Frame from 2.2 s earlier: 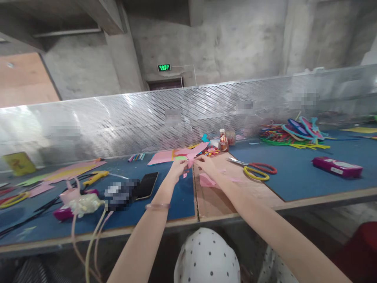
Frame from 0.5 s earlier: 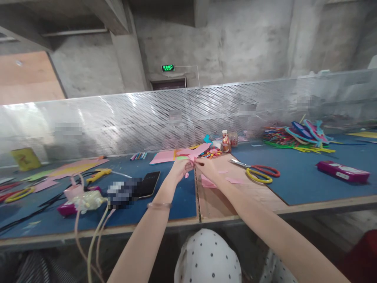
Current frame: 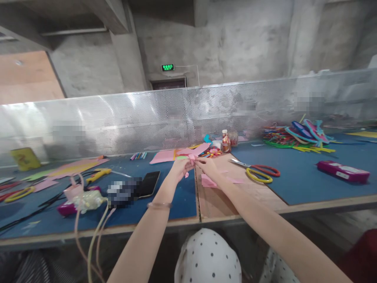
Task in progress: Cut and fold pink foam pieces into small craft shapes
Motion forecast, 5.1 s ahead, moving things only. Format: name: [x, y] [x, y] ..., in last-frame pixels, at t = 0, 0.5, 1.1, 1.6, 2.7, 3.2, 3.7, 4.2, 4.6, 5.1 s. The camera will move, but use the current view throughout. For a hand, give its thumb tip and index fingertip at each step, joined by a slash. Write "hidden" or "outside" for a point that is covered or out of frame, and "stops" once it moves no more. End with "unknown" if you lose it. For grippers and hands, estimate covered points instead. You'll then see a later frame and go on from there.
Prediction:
right hand: [196, 161]/[191, 160] [196, 163]/[190, 162] [197, 165]/[191, 165] [201, 159]/[197, 158] [198, 160]/[198, 165] [199, 158]/[198, 162] [197, 158]/[197, 162] [199, 160]/[198, 164] [197, 159]/[196, 161] [198, 157]/[195, 156]

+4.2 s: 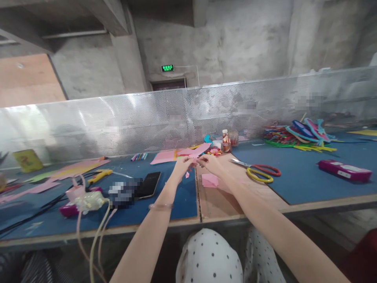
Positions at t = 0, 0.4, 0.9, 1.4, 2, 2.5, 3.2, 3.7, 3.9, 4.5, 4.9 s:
right hand: [199, 160]/[199, 165] [197, 159]/[197, 161] [198, 157]/[196, 156] [199, 159]/[195, 159] [198, 159]/[197, 160] [197, 162]/[197, 163] stops

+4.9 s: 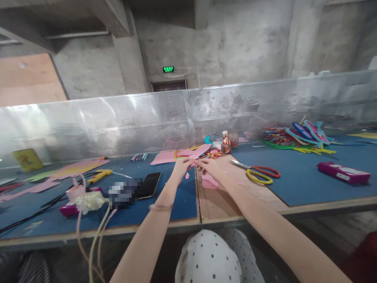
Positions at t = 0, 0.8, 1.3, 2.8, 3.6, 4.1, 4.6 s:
left hand: [194, 160]/[195, 161] [195, 159]/[195, 162] [196, 161]/[194, 164] [195, 161]/[194, 162] [200, 167]/[199, 167] [196, 163]/[197, 164] [196, 165]/[196, 165]
right hand: [196, 162]/[195, 165] [197, 161]/[196, 165] [195, 163]/[195, 166] [196, 163]/[194, 166] [200, 163]/[202, 168] [198, 162]/[196, 158] [198, 164]/[195, 165]

